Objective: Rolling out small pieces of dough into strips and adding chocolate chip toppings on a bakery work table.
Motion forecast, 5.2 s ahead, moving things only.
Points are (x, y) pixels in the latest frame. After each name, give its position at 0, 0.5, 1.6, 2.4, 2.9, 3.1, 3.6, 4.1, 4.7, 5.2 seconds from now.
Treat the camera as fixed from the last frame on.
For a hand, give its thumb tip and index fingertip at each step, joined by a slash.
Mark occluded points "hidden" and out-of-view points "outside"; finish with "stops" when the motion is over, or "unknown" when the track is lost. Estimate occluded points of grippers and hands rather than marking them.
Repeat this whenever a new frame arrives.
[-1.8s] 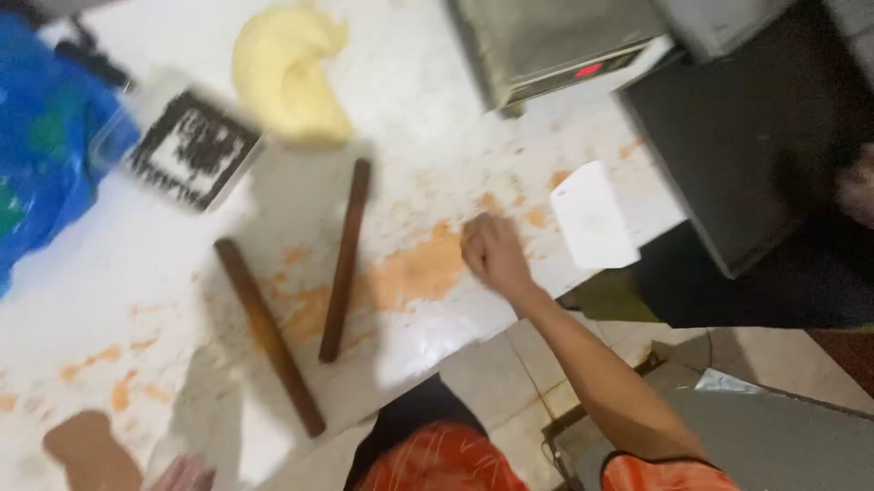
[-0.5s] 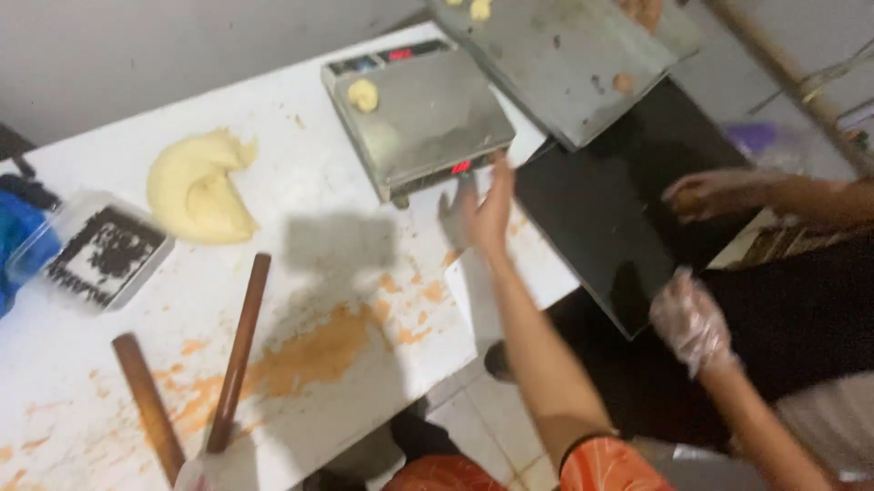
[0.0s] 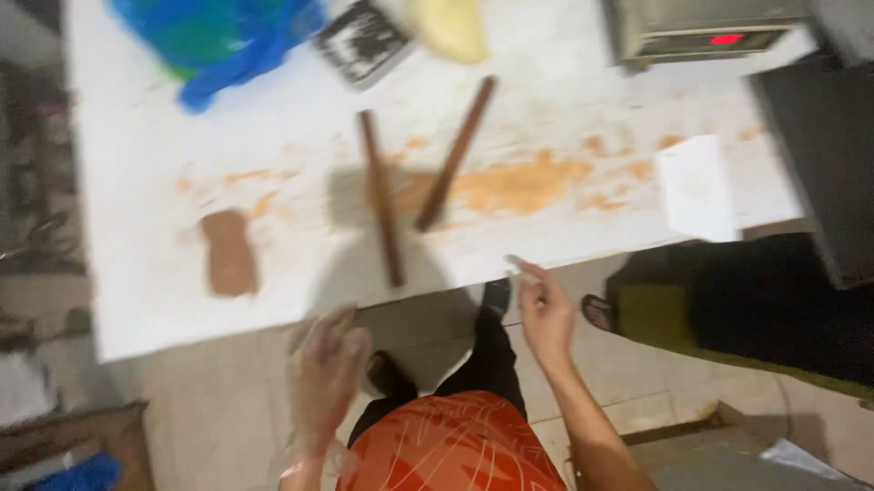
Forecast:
dark wooden rolling pin: (456, 154) (459, 155) (565, 64) stops
wooden rolling pin with lighter middle: (381, 199) (381, 199) (363, 210) (349, 226) (349, 226) (349, 226) (343, 216) (493, 186) (478, 177) (478, 177)
piece of brown dough: hidden hidden (549, 125) (549, 125) (596, 141) (502, 160) (416, 219) (416, 219) (416, 219) (382, 221)
left hand: (361, 329)/(353, 309) (280, 371)/(271, 335) (249, 281)/(250, 255) (266, 286)/(276, 265) (328, 234)/(331, 220) (336, 237)/(332, 221) (316, 234)/(323, 233) (373, 217)/(373, 211) (373, 219)/(376, 216) (379, 247)/(357, 222)
right hand: (525, 278)/(524, 263) (426, 213)/(457, 202) (353, 251)/(369, 222) (494, 252)/(519, 244) (590, 165)/(597, 168) (489, 187)/(496, 152) (349, 257)/(365, 229) (488, 228)/(500, 200) (426, 212)/(432, 194) (449, 216)/(456, 185)

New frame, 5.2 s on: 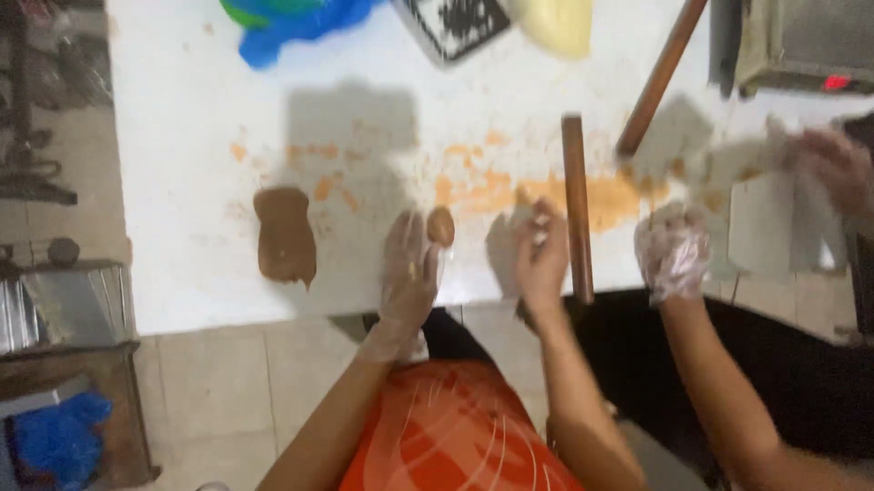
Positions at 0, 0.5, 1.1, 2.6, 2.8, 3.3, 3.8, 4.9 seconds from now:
wooden rolling pin with lighter middle: (578, 209) (557, 209) (452, 197) (455, 223) (457, 257) (450, 275) (447, 274) (444, 308)
piece of brown dough: (440, 226) (441, 234) (442, 225) (444, 209) (445, 222) (442, 226) (442, 230) (442, 235)
left hand: (447, 263)/(428, 235) (472, 273)/(454, 226) (407, 198)/(393, 167) (427, 187)/(406, 146) (429, 247)/(406, 204) (411, 292)/(406, 258) (419, 272)/(396, 230) (396, 331)/(394, 303)
right hand: (527, 241)/(541, 211) (547, 246)/(568, 230) (471, 194)/(464, 162) (464, 188)/(477, 156) (467, 243)/(476, 207) (471, 282)/(472, 252) (459, 274)/(471, 234) (470, 323)/(473, 297)

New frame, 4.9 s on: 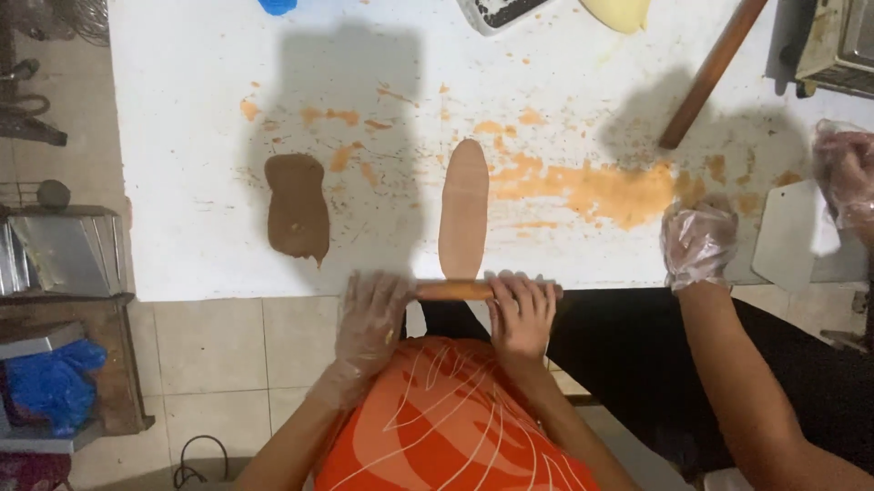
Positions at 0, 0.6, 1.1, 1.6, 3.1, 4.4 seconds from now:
wooden rolling pin with lighter middle: (464, 291) (481, 158) (479, 118) (474, 218) (610, 148) (610, 148)
piece of brown dough: (464, 210) (467, 212) (467, 205) (463, 223) (459, 222) (162, 225)
left hand: (408, 306)/(409, 278) (445, 149)/(424, 105) (436, 142)/(433, 104) (450, 169)/(434, 123) (459, 163)/(470, 171) (107, 245)/(98, 246)
right hand: (485, 304)/(492, 278) (504, 150)/(515, 109) (505, 145)/(510, 109) (502, 170)/(513, 139) (476, 173)/(482, 172) (165, 257)/(168, 251)

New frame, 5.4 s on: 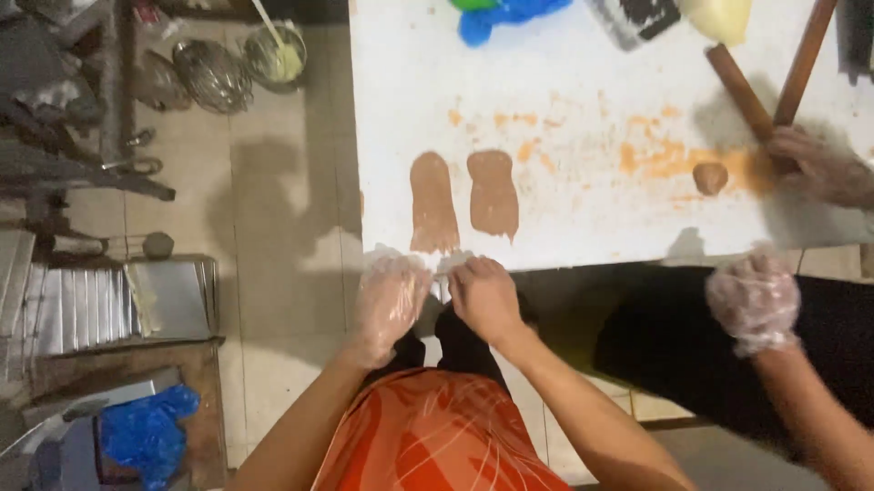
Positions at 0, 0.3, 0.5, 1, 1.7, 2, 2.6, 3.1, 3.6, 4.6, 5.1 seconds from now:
piece of brown dough: (710, 177) (710, 177) (710, 177) (710, 177) (710, 177) (710, 177) (710, 177) (710, 177) (710, 177) (630, 210) (641, 184)
left hand: (419, 270)/(412, 255) (411, 167)/(398, 167) (409, 164)/(401, 158) (412, 228)/(413, 218) (429, 254)/(422, 210) (427, 250)/(425, 217) (423, 252)/(417, 212) (511, 247)/(515, 221) (661, 200)/(658, 188) (602, 185)/(602, 196) (616, 199)/(593, 193)
right hand: (452, 268)/(457, 259) (436, 165)/(442, 159) (443, 153)/(449, 153) (423, 221)/(423, 218) (515, 386)/(515, 386) (511, 418)/(503, 434) (513, 374)/(523, 341) (652, 307)/(669, 294) (742, 205)/(739, 195) (658, 193)/(646, 193) (685, 196)/(682, 186)

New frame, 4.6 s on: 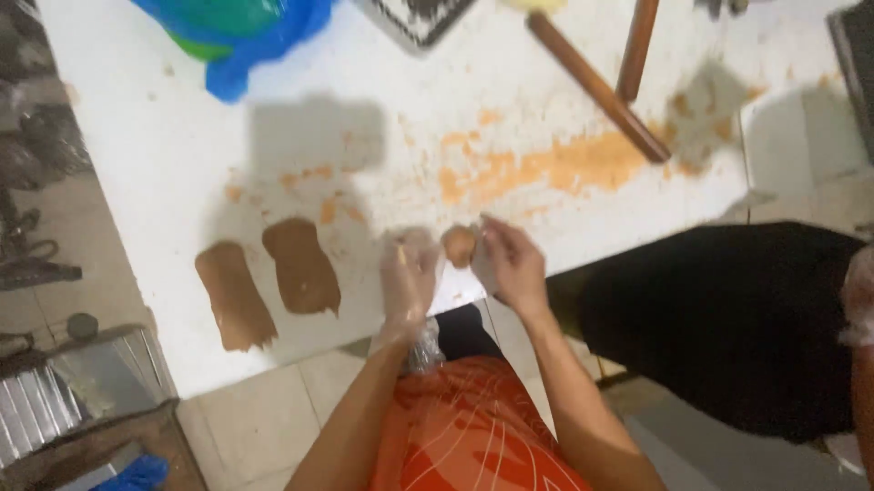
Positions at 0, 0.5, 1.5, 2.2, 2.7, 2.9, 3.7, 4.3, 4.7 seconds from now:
wooden rolling pin with lighter middle: (598, 87) (598, 87) (530, 133) (450, 165) (433, 134) (456, 193) (464, 218) (460, 209) (442, 161)
piece of brown dough: (459, 245) (459, 219) (459, 219) (456, 188) (451, 186) (450, 188) (448, 212) (450, 197) (451, 195)
left hand: (418, 226)/(428, 232) (445, 233)/(425, 226) (447, 218)/(428, 169) (423, 163)/(389, 130) (412, 169)/(391, 140) (434, 206)/(425, 196) (429, 214)/(413, 180) (422, 215)/(392, 181) (416, 190)/(389, 151)
right hand: (484, 223)/(481, 216) (514, 221)/(515, 205) (559, 169)/(564, 142) (473, 150)/(466, 116) (471, 144)/(464, 109) (491, 193)/(490, 169) (491, 203)/(484, 166) (486, 189)/(479, 157) (478, 163)/(473, 126)

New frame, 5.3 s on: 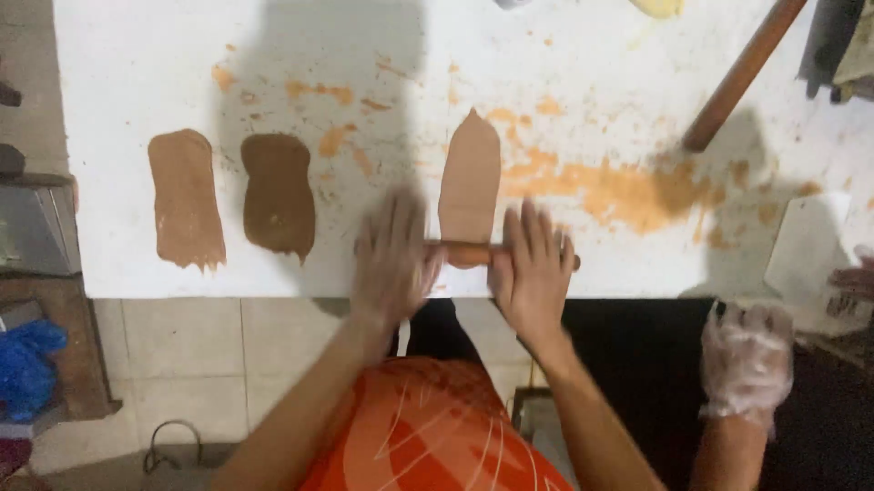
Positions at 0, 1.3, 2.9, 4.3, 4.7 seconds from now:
wooden rolling pin with lighter middle: (467, 254) (595, 149) stops
piece of brown dough: (470, 190) (472, 184) (319, 233) (308, 190) (300, 216)
left hand: (438, 233)/(421, 198) (473, 143)/(457, 131) (323, 286)/(318, 254) (327, 170)/(333, 119) (328, 199)/(326, 148)
right hand: (495, 242)/(512, 204) (480, 139)/(488, 117) (366, 289)/(361, 265) (351, 165)/(340, 114) (332, 179)/(324, 132)

